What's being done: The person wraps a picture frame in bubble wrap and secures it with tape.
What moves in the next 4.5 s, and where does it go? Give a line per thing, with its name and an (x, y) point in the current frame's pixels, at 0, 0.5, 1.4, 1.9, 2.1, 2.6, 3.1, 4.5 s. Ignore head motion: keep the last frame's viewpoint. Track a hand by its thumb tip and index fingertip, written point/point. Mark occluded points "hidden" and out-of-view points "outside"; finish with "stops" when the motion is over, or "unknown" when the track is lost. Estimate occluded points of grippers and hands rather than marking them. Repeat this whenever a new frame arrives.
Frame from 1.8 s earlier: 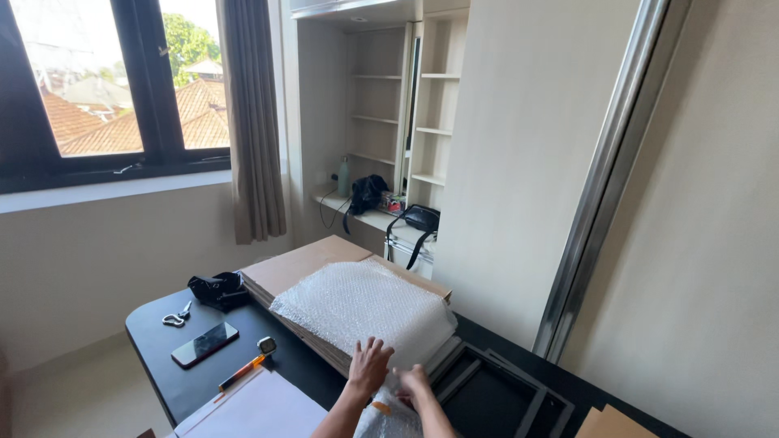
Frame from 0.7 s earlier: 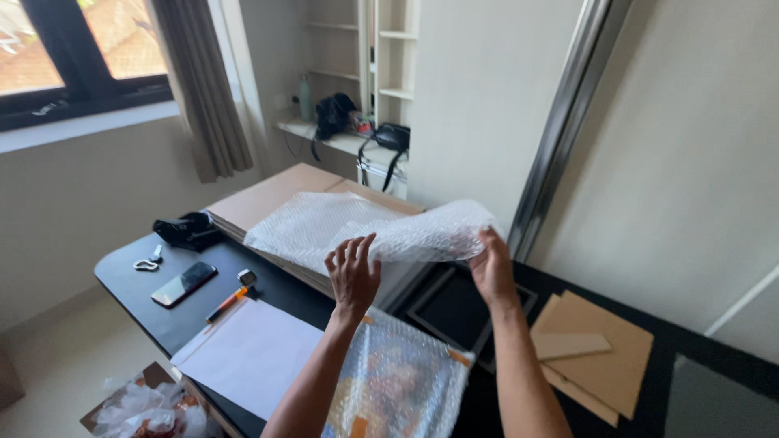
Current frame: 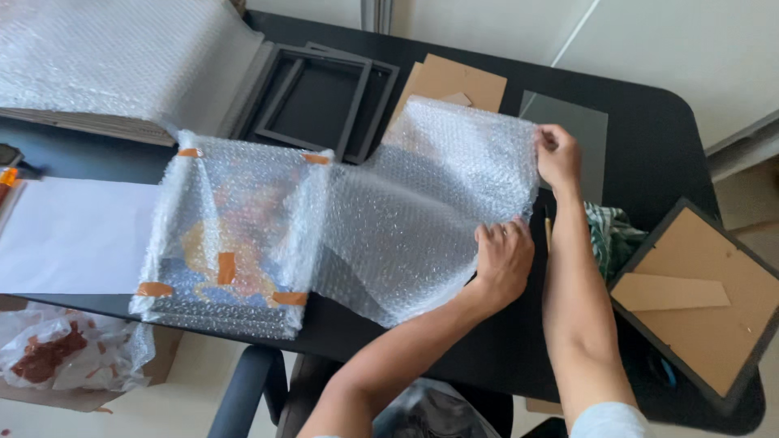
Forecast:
clear bubble wrap sheet: (432, 207) (446, 217) (471, 206) (460, 219) (467, 202) (455, 203) (461, 196) (479, 218)
left hand: (515, 233)/(513, 227) (377, 289)/(388, 262) (414, 262)/(417, 254) (445, 243)/(445, 231) (443, 225)/(441, 209) (441, 216)/(432, 193) (455, 141)/(452, 100) (432, 285)/(429, 260)
right hand: (535, 135)/(537, 126) (442, 322)/(443, 294) (487, 296)/(489, 291) (525, 145)/(522, 132) (495, 195)/(485, 199) (472, 169)/(476, 147) (448, 229)/(451, 216) (457, 281)/(459, 255)

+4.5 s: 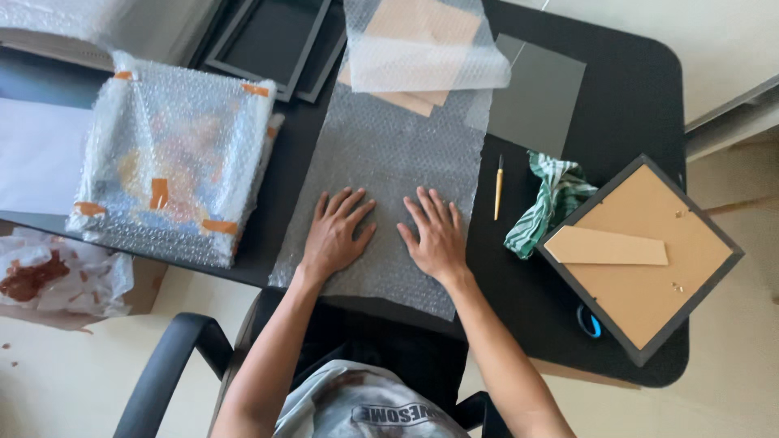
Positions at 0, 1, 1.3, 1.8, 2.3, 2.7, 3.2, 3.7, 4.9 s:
clear bubble wrap sheet: (389, 152) (447, 178) (474, 181) (373, 109) stops
black picture frame with picture and brown backing: (641, 257) (641, 257) (651, 252) (660, 265) (529, 235) (419, 206) (414, 204) (405, 210) (405, 203)
left hand: (374, 229)/(374, 205) (395, 259)/(393, 217) (401, 266)/(400, 223) (413, 253)/(414, 207) (396, 215)/(397, 192) (339, 209)/(352, 204) (332, 206)/(348, 201) (334, 201)/(341, 208) (336, 203)/(339, 193)
right hand: (398, 227)/(405, 202) (530, 291)/(538, 276) (630, 329)/(597, 313) (630, 323)/(633, 317) (518, 326)/(518, 318) (424, 288)/(423, 281) (427, 296)/(430, 279) (452, 291)/(463, 286) (448, 280)/(460, 278)

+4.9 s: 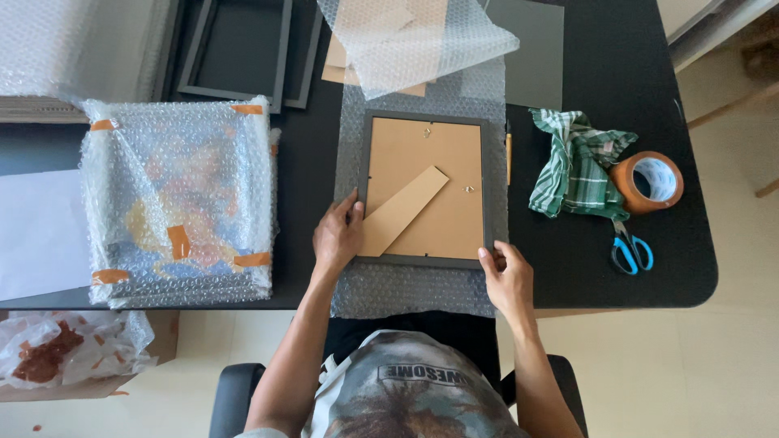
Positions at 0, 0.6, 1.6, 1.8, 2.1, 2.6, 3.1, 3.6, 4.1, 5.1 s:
clear bubble wrap sheet: (422, 102) (422, 102) (423, 132) (421, 267) (419, 254) (418, 249) (411, 252) (411, 254) (411, 254) (414, 277)
black picture frame with picture and brown backing: (425, 187) (424, 182) (423, 183) (423, 183) (422, 181) (420, 192) (416, 212) stops
left hand: (358, 203)/(356, 193) (353, 204)/(352, 195) (392, 314)/(390, 305) (388, 305)/(389, 307) (387, 304)/(384, 311) (374, 315)/(385, 317) (374, 336)/(380, 337) (379, 267)/(378, 263) (366, 259)/(373, 261) (403, 317)/(408, 272)
right hand: (481, 251)/(491, 246) (484, 241)/(496, 236) (426, 322)/(428, 294) (432, 307)/(428, 295) (443, 307)/(436, 299) (459, 313)/(452, 315) (456, 335)/(450, 337) (458, 275)/(452, 272) (450, 272)/(453, 270) (439, 308)/(429, 281)

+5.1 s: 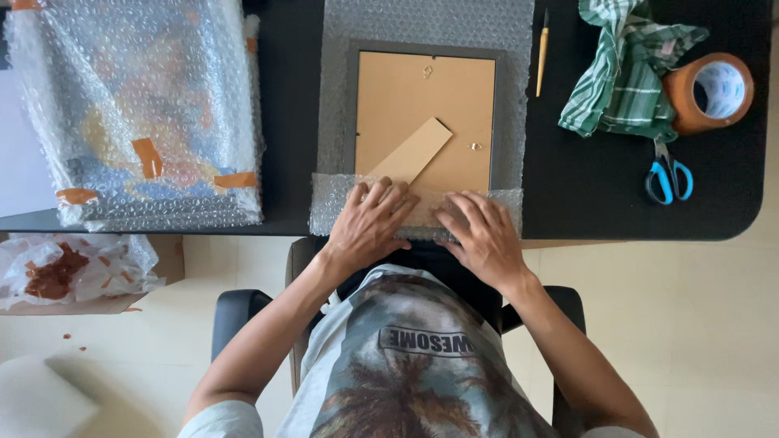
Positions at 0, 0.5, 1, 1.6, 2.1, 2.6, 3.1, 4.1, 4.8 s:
clear bubble wrap sheet: (422, 209) (422, 211) (421, 213) (420, 218) (427, 214) (432, 88) (428, 35) (437, 4) (440, 80)
black picture frame with picture and brown backing: (424, 139) (423, 140) (423, 142) (423, 147) (427, 151) (427, 145) (428, 70) (433, 28) (433, 97)
left hand: (406, 250)/(413, 203) (406, 244)/(418, 188) (391, 248)/(416, 189) (364, 249)/(409, 200) (367, 260)/(416, 202) (359, 224)/(390, 153) (318, 112)/(369, 50) outside (378, 37)/(351, 59)
right hand: (445, 241)/(436, 212) (439, 244)/(433, 202) (437, 245)/(433, 196) (445, 243)/(437, 204) (464, 253)/(451, 211) (499, 231)/(480, 179) (522, 74)/(497, 42) outside (540, 15)/(550, 14)

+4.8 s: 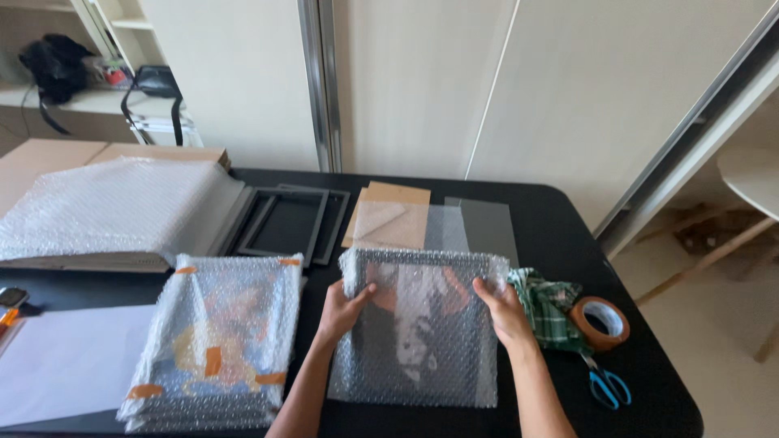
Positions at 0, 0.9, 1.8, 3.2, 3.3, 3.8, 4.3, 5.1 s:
clear bubble wrap sheet: (417, 310) (410, 325) (414, 334) (416, 321) stops
black picture frame with picture and brown backing: (416, 326) (408, 352) (413, 358) (415, 338) (414, 340) (411, 349) stops
left hand: (381, 287)/(365, 299) (373, 298)/(369, 308) (362, 309)/(354, 314) (357, 306)/(348, 316) (358, 310)/(347, 319) (351, 314)/(343, 323) (350, 310)/(344, 319) (352, 313)/(342, 302)
right hand: (467, 278)/(473, 277) (446, 305)/(454, 315) (460, 318)/(472, 330) (476, 316)/(479, 316) stops

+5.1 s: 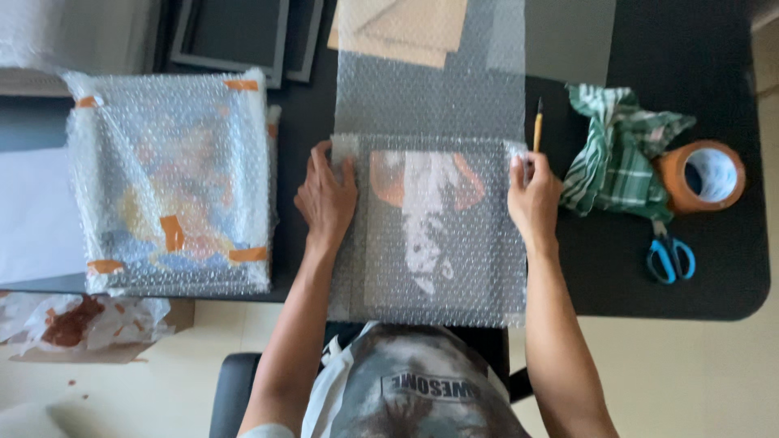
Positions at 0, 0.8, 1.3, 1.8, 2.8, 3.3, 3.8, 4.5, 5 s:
clear bubble wrap sheet: (430, 176) (430, 181) (427, 180) (425, 181) (427, 187) (427, 156) (428, 75) (427, 160) (429, 168)
black picture frame with picture and brown backing: (428, 227) (434, 240) (427, 230) (418, 232) (426, 191) stops
left hand: (346, 161)/(330, 144) (390, 140)/(384, 133) (389, 139)/(381, 131) (361, 167)/(357, 157) (360, 107)/(328, 95) (356, 108)/(349, 109) (357, 60)/(350, 66) (372, 119)/(344, 122) (351, 195)/(352, 184)
right hand: (516, 160)/(523, 157) (461, 148)/(471, 133) (459, 148)/(470, 132) (478, 181)/(487, 163) (507, 106)/(528, 91) (501, 106)/(509, 103) (511, 47)/(512, 55) (504, 121)/(515, 111) (506, 196)/(503, 187)

